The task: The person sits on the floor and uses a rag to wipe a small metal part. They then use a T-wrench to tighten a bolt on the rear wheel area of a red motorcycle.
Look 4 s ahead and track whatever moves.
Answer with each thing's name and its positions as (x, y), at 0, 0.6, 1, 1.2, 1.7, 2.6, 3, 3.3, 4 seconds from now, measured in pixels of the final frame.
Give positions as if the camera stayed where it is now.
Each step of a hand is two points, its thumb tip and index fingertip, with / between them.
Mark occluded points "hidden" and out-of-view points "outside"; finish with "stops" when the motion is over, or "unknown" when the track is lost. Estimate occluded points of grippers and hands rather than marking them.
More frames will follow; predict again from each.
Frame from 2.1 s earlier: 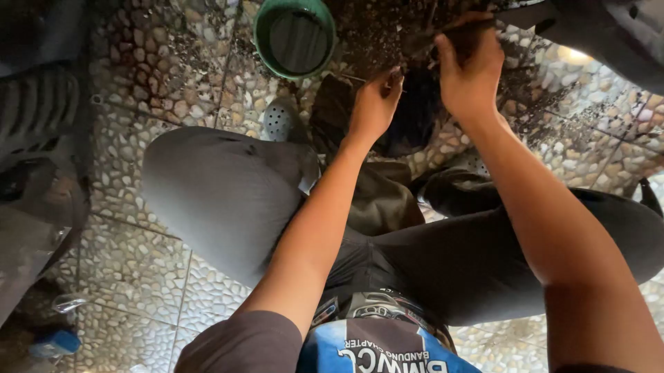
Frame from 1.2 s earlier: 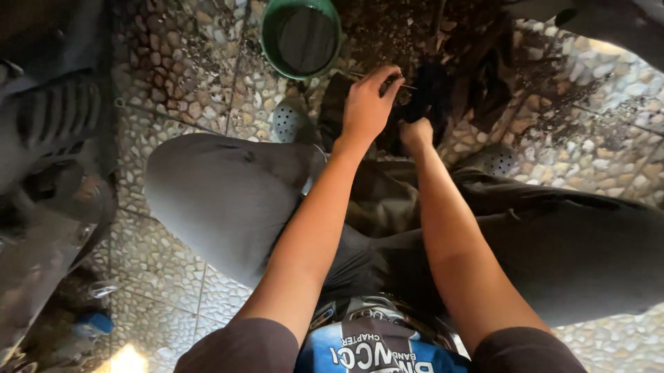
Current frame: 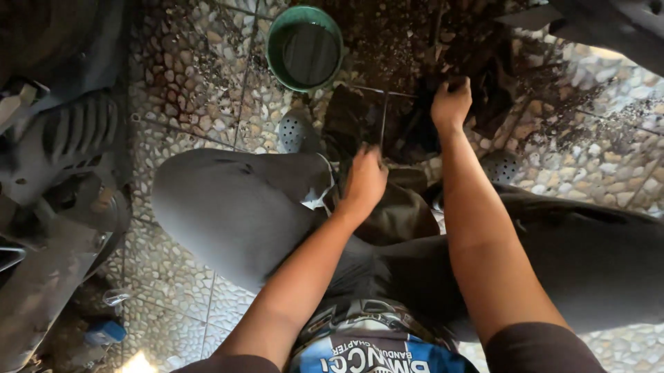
small black rag: (441, 85) (437, 72) (451, 32) (494, 23) outside outside (456, 26) (446, 46) (442, 56)
small metal part: (387, 120) (382, 140) (421, 7) outside outside outside hidden hidden hidden
left hand: (382, 163)/(380, 158) (389, 141)/(386, 137) (421, 16)/outside outside outside outside (425, 24)/outside (416, 23)/outside (415, 20)/outside
right hand: (446, 82)/(451, 80) (434, 68)/(438, 66) outside outside (513, 22)/outside (481, 42)/(516, 9) (470, 52)/outside (463, 66)/(479, 26) (466, 68)/(483, 48)

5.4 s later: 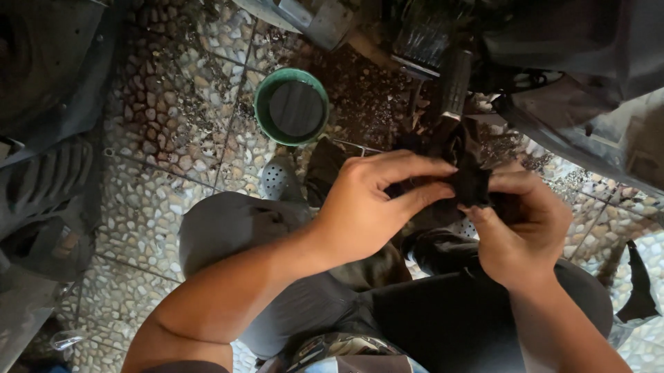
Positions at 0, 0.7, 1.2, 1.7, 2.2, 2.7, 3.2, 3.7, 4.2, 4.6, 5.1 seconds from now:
small black rag: (465, 189) (465, 198) (474, 192) (473, 189) (459, 199) (454, 199) (459, 205) (482, 201) (461, 195) (457, 203) (450, 216)
small metal part: hidden hidden hidden (456, 181) (469, 198) (464, 197) (468, 200) (456, 199) (458, 192) (456, 201) (455, 212)
left hand: (444, 192)/(448, 170) (439, 197)/(449, 183) (433, 186)/(430, 172) (428, 181)/(431, 166) (447, 214)/(452, 188) (433, 220)/(441, 196) (437, 225)/(447, 200) (435, 210)/(445, 178) (433, 201)/(443, 176) (429, 206)/(450, 190) (433, 216)/(451, 200)
right hand: (470, 199)/(483, 193) (474, 200)/(486, 186) (508, 176)/(509, 191) (545, 188)/(524, 187) (482, 202)/(488, 197) (472, 201)/(476, 197) (485, 196)/(484, 190) (538, 167)/(509, 166) (504, 207)/(491, 191) (462, 212)/(482, 196) (463, 226)/(484, 217)

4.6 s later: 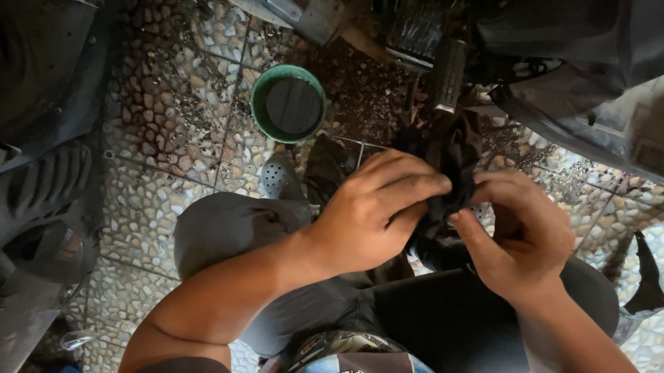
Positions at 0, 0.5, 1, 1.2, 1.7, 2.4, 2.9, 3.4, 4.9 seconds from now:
small black rag: (452, 199) (446, 212) (449, 201) (448, 201) (442, 205) (445, 194) (438, 188) (426, 184) (439, 192)
small metal part: (451, 197) (450, 208) (449, 219) (451, 216) (450, 206) (449, 192) (457, 194) (443, 189) (437, 175)
left hand: (423, 202)/(444, 185) (429, 212)/(445, 196) (421, 226)/(443, 197) (429, 222)/(446, 198) (410, 206)/(439, 194) (425, 198)/(437, 174) (422, 203)/(434, 176) (400, 193)/(406, 184) (421, 177)/(430, 161)
right hand: (458, 208)/(478, 190) (460, 222)/(481, 212) (472, 231)/(489, 229) (466, 227)/(493, 219) (458, 212)/(475, 201) (505, 210)/(524, 203) (457, 203)/(473, 201) (438, 209)/(459, 187) (470, 217)/(488, 191)

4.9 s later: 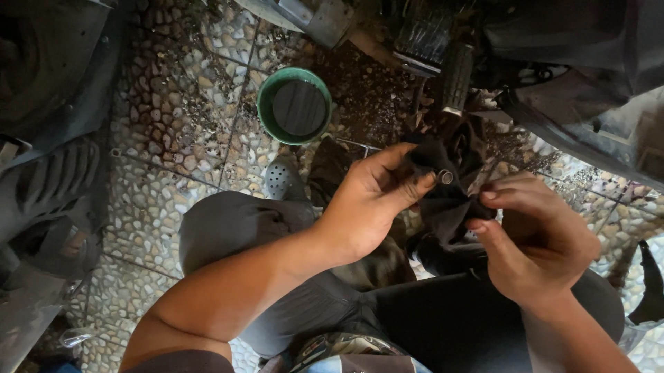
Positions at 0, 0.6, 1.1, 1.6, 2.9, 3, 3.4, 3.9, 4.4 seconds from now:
small black rag: (446, 195) (450, 194) (457, 203) (455, 205) (450, 205) (450, 205) (449, 196) stops
small metal part: (445, 177) (463, 195) (468, 206) hidden (466, 207) stops
left hand: (429, 179)/(438, 164) (425, 207)/(430, 185) (433, 219)/(443, 197) (438, 222)/(447, 213) (426, 206)/(432, 195) (430, 208)/(433, 197) (427, 211)/(431, 205) (431, 233)/(432, 218) (432, 231)/(438, 224)
right hand: (477, 220)/(496, 195) (490, 198)/(499, 197) (484, 203)/(488, 196) (474, 205)/(483, 197) (496, 202)/(494, 195) (491, 205)/(490, 201) (468, 215)/(483, 196) (467, 210)/(477, 195) (472, 204)/(474, 190)

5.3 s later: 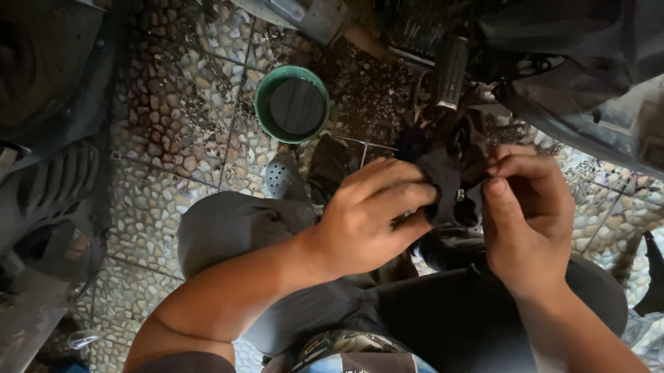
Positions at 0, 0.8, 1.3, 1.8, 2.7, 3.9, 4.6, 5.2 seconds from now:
small black rag: (448, 184) (469, 199) (458, 199) (448, 200) (447, 199) (446, 192) (450, 191) (452, 191)
left hand: (430, 223)/(428, 197) (449, 208)/(449, 190) (445, 208)/(443, 189) (445, 199)/(443, 185) (443, 196)/(439, 200) (440, 194)/(438, 181) (437, 186)/(437, 190) (440, 189)/(441, 189)
right hand: (497, 180)/(502, 172) (511, 183)/(519, 181) (470, 204)/(477, 194) (460, 199)/(473, 186) (456, 202)/(473, 189) (463, 200)/(465, 181) (483, 188)/(476, 174) (480, 187)/(470, 175)

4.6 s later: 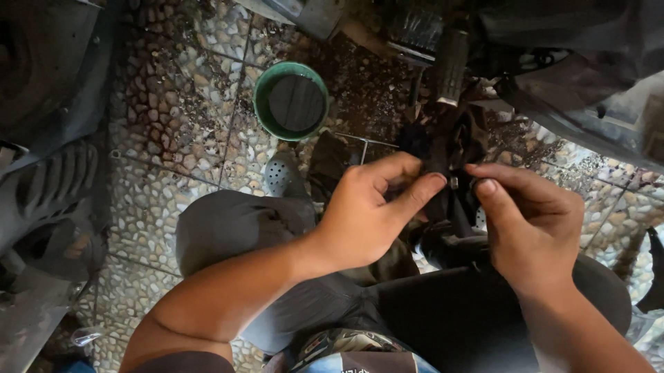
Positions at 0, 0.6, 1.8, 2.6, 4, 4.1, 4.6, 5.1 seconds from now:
small black rag: (450, 189) (452, 189) (453, 184) (458, 179) (466, 179) (468, 176) (464, 181) (458, 183)
left hand: (436, 185)/(437, 189) (440, 187)/(441, 187) (448, 203)/(438, 190) (444, 189)/(437, 180) (446, 191)/(445, 172) (444, 188)/(446, 167) (443, 195)/(443, 173) (441, 211)/(441, 187)
right hand: (484, 185)/(477, 172) (480, 185)/(471, 172) (476, 183)/(495, 169) (478, 185)/(487, 174) (502, 171)/(507, 170) (504, 174)/(518, 172) (496, 185)/(504, 178) (479, 192)/(498, 175)

